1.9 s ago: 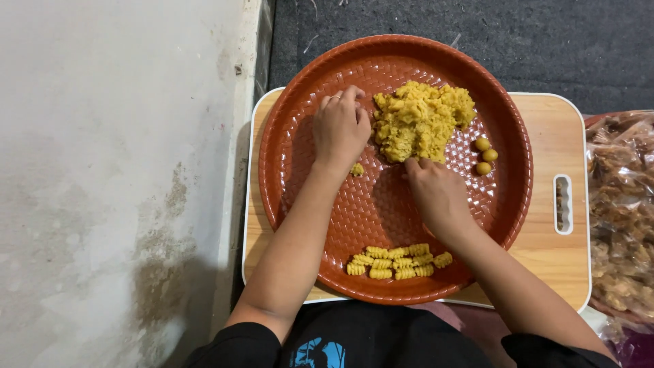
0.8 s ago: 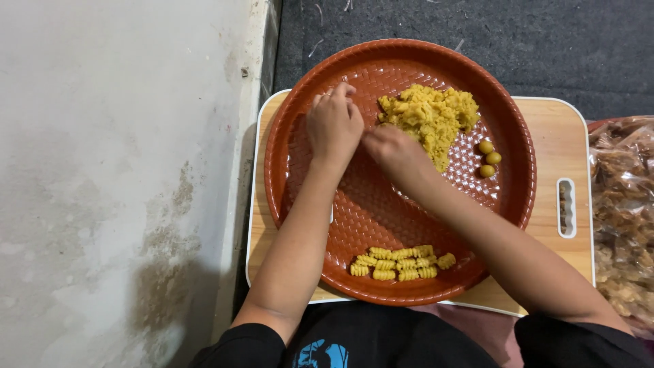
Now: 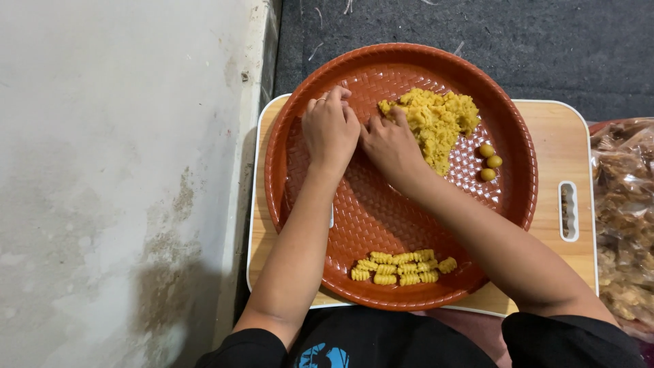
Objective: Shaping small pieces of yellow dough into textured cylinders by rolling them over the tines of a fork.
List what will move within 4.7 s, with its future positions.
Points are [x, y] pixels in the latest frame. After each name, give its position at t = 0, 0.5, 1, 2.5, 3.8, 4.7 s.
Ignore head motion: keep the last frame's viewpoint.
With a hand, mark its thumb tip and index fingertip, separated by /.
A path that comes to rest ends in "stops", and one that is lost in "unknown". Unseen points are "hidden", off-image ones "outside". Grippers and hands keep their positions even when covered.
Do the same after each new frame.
left hand: [344, 109]/[349, 99] [341, 107]/[348, 97] [359, 116]/[368, 104] [362, 118]/[372, 107] [366, 121]/[376, 110] [369, 121]/[376, 111]
right hand: [375, 137]/[369, 135] [374, 124]/[370, 123] [447, 103]/[449, 85] [448, 94]/[447, 85] [462, 83]/[442, 76] [448, 91]/[446, 86]

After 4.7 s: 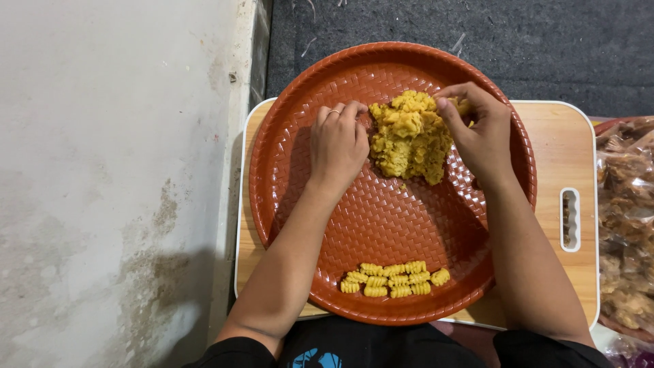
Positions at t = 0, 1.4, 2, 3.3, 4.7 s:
small yellow dough ball: [458, 104] [470, 91] [473, 87] [456, 105] [462, 95]
right hand: [439, 97]/[438, 92] [456, 95]/[455, 79] [462, 88]/[452, 84] [432, 111]/[441, 89] [455, 92]/[443, 92]

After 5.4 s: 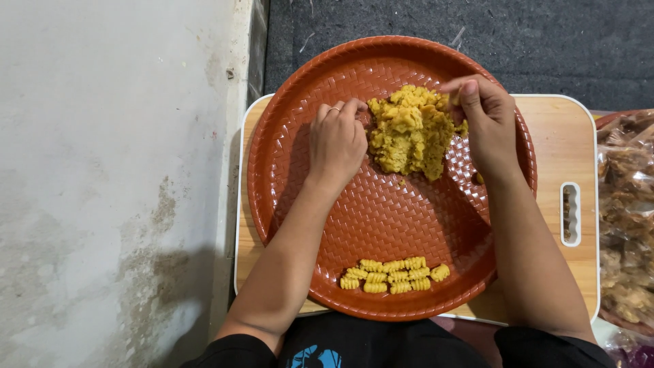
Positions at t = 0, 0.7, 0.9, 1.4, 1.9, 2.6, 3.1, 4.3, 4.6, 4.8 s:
small yellow dough ball: hidden hidden [454, 89] [454, 89] [459, 92] [364, 149] hidden hidden hidden hidden
left hand: [352, 126]/[364, 115] [352, 125]/[363, 115] [352, 125]/[364, 114] [349, 121]/[364, 109] [352, 125]/[363, 114] [375, 129]/[396, 86] [376, 141]/[397, 112] [381, 136]/[417, 104] [377, 139]/[406, 104] [344, 134]/[428, 110]
right hand: [465, 79]/[444, 92] [454, 87]/[445, 84] [461, 83]/[447, 76] [443, 101]/[451, 75] [450, 91]/[445, 81] [365, 157]/[371, 142] [336, 197]/[332, 122] [333, 240]/[303, 166] [343, 229]/[312, 164] [329, 239]/[296, 168]

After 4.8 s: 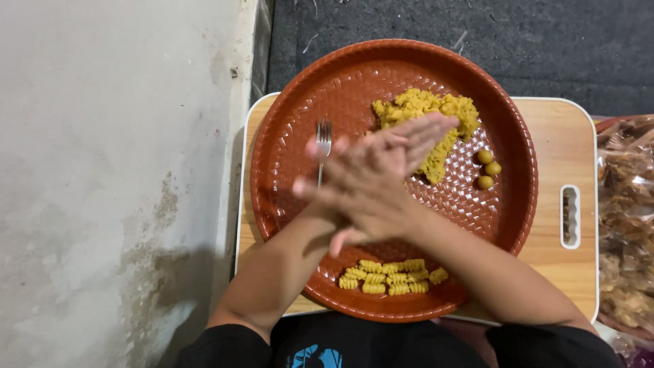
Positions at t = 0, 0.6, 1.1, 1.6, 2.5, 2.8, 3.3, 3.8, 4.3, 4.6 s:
left hand: [350, 134]/[434, 112] [376, 125]/[423, 103] [353, 103]/[420, 99] [384, 119]/[418, 102] [376, 145]/[415, 123] [346, 203]/[353, 118] [334, 167]/[410, 102] [370, 117]/[418, 106] [350, 178]/[359, 114] [370, 126]/[400, 101]
right hand: [332, 238]/[301, 166] [333, 229]/[314, 150] [340, 212]/[323, 136] [324, 230]/[304, 162] [356, 151]/[365, 85] [341, 195]/[335, 118] [332, 226]/[317, 153] [335, 232]/[313, 156] [323, 250]/[295, 182] [339, 201]/[328, 121]

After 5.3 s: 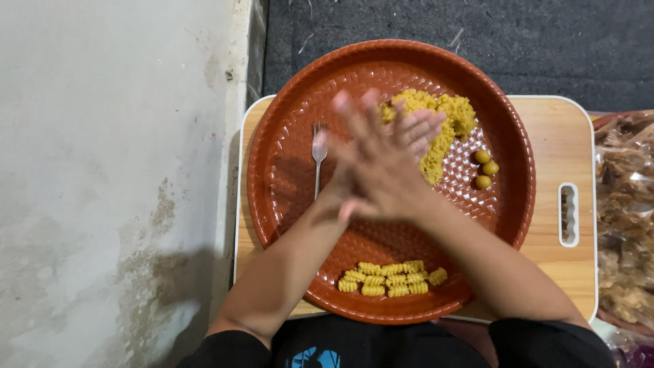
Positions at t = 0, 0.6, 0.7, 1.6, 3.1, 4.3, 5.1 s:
small yellow dough ball: hidden [365, 152] [365, 151] [474, 198] stops
small yellow dough piece: hidden hidden hidden hidden [432, 102] [444, 105] [420, 122]
left hand: [318, 172]/[329, 106] [366, 119]/[396, 84] [368, 120]/[395, 83] [370, 129]/[381, 108] [404, 130]/[396, 115] [408, 127]/[402, 106] [406, 125]/[401, 124]
right hand: [341, 234]/[309, 153] [357, 165]/[362, 138] [361, 160]/[366, 138] [415, 147]/[416, 112] [424, 107]/[426, 95] [438, 102]/[433, 82] [403, 135]/[405, 111]

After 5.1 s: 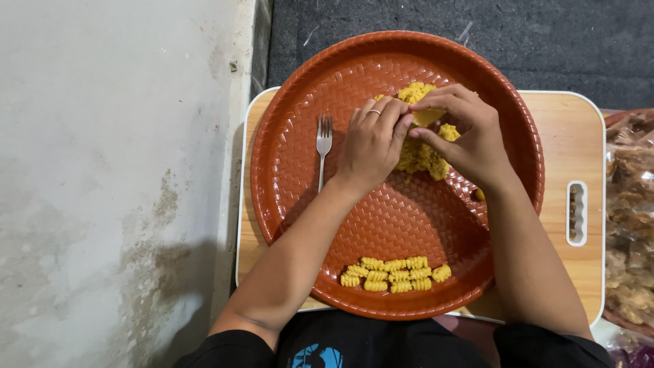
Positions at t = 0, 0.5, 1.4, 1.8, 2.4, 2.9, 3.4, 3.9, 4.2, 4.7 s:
small yellow dough piece: [427, 116] [436, 108] [451, 96] [437, 108] [441, 107] [443, 101] [444, 94] [445, 105] [447, 101] [451, 94]
right hand: [409, 128]/[412, 104] [436, 101]/[438, 92] [437, 95]/[450, 84] [430, 105]/[427, 98] [419, 117]/[423, 99] [446, 97]/[437, 98] [439, 102]/[438, 75] [442, 98]/[439, 88] [447, 91]/[440, 87] [441, 95]/[444, 83]

